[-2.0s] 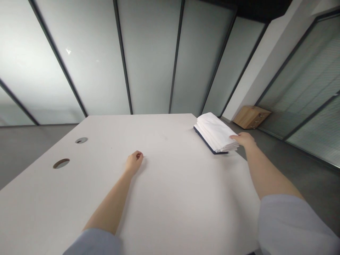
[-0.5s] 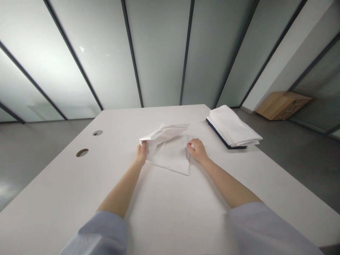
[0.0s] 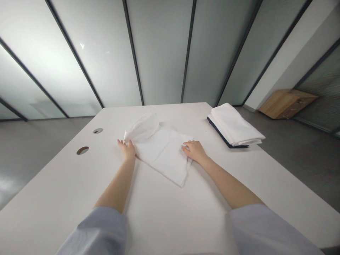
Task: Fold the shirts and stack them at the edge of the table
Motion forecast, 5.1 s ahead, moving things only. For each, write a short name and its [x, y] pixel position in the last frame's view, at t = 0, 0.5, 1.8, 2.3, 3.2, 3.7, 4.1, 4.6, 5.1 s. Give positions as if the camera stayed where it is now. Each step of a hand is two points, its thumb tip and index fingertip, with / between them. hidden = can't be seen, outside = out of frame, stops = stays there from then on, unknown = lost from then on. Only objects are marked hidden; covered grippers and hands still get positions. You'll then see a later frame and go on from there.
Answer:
white shirt: [161, 149] [165, 151] [161, 149] [167, 142] [157, 144] [96, 130] [82, 154] stops
left hand: [129, 141]/[121, 138] [156, 150]/[149, 144] [125, 143]/[129, 144] [140, 143]/[137, 139] [154, 152]/[155, 147] [102, 136]/[98, 129] [103, 151]/[92, 148] [154, 149]/[152, 140] [157, 150]/[156, 145]
right hand: [182, 148]/[182, 147] [189, 145]/[189, 139] [183, 146]/[181, 143] [193, 139]/[197, 137] [184, 140]/[182, 144] [193, 140]/[192, 143] [192, 141]/[191, 145] [193, 141]/[192, 143] [247, 127]/[247, 124]

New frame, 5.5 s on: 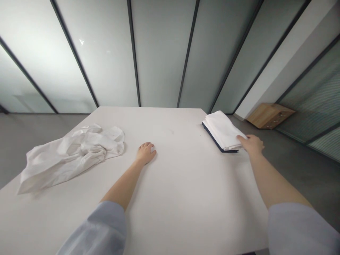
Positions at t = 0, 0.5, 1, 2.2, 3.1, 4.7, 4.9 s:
white shirt: [224, 129] [185, 139] [173, 139] [165, 147] [170, 151] [169, 155] [169, 157]
left hand: [154, 151]/[154, 146] [154, 150]/[153, 144] [166, 162]/[166, 148] [143, 142]/[133, 134] [156, 154]/[161, 143] [164, 161]/[167, 144] [165, 162]/[169, 150]
right hand: [238, 137]/[243, 138] [178, 148]/[176, 143] [169, 152]/[171, 148] [182, 147]/[184, 148] [162, 163]/[158, 164] [169, 148]/[167, 146] [175, 144]/[173, 147]

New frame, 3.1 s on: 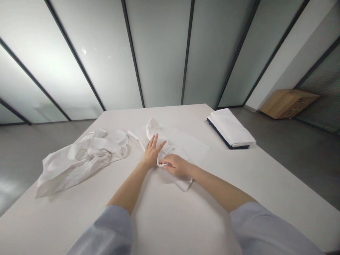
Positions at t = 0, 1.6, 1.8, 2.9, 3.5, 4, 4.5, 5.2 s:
white shirt: [173, 151] [172, 155] [173, 157] hidden [104, 145] stops
white shirt: [232, 127] [232, 127] [232, 127] [232, 127] [232, 127] [232, 127] [210, 132] [180, 137]
left hand: [160, 155]/[164, 144] [168, 162]/[170, 144] [169, 162]/[173, 150] unknown
right hand: [165, 164]/[162, 166] [172, 148]/[170, 146] [178, 143]/[176, 147] [195, 139]/[194, 143] [195, 139]/[194, 143] [215, 130]/[215, 128] unknown

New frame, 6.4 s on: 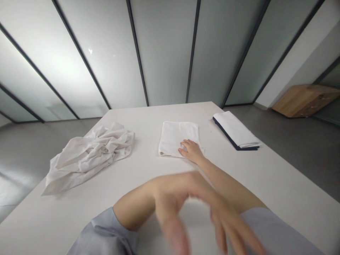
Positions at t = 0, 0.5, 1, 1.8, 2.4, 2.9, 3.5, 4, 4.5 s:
white shirt: [180, 138] [181, 139] [175, 149] [181, 156] [175, 146] [183, 148] [178, 154] [159, 131] [99, 147]
left hand: [209, 212]/[217, 193] [173, 148]/[174, 147] [152, 138]/[142, 131] [171, 154]/[175, 149] [154, 140]/[154, 139] [158, 137]/[160, 140] [179, 156]/[178, 145] [146, 130]/[144, 125] [100, 146]/[99, 143]
right hand: [180, 149]/[179, 145] [210, 136]/[208, 137] [194, 143]/[194, 140] [173, 159]/[171, 162] [193, 144]/[193, 140] [202, 136]/[204, 139] [186, 140]/[184, 147] [207, 135]/[206, 140] [203, 137]/[202, 142]

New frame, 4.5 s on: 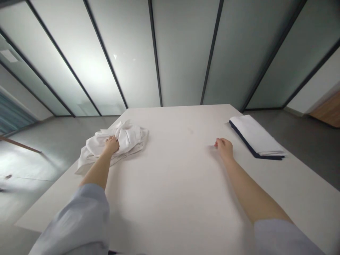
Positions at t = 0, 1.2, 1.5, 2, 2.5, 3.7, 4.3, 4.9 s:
white shirt: [257, 135] [257, 135] [249, 131] [198, 137] [188, 140] [180, 138] [192, 142] [190, 141]
left hand: [118, 140]/[118, 138] [177, 148]/[179, 147] [178, 148]/[179, 148] [180, 149]/[180, 143] [182, 154]/[182, 144] [151, 136]/[148, 133] [178, 150]/[176, 144] [180, 149]/[175, 134]
right hand: [217, 140]/[215, 145] [249, 137]/[252, 133] [269, 145]/[274, 143] [191, 148]/[189, 145] [202, 145]/[203, 145] [195, 150]/[195, 146] [214, 145]/[216, 142] [190, 151]/[189, 154]

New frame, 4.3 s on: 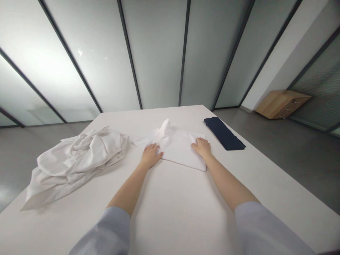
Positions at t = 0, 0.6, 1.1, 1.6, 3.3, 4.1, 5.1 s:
white shirt: [174, 144] [172, 143] [173, 151] [172, 145] [93, 147] stops
navy shirt: [224, 133] [224, 133] [224, 133] [224, 133] [224, 133] [224, 133] [187, 134]
left hand: [161, 153]/[159, 147] [163, 152]/[157, 137] [164, 155]/[165, 152] [145, 144]/[142, 138] [96, 150]/[93, 145] [154, 155]/[156, 152] [155, 154]/[156, 151]
right hand: [193, 143]/[195, 140] [173, 153]/[172, 156] [184, 145]/[181, 141] [195, 140]/[198, 138] [188, 140]/[187, 146] [193, 136]/[192, 139] [189, 144]/[196, 139]

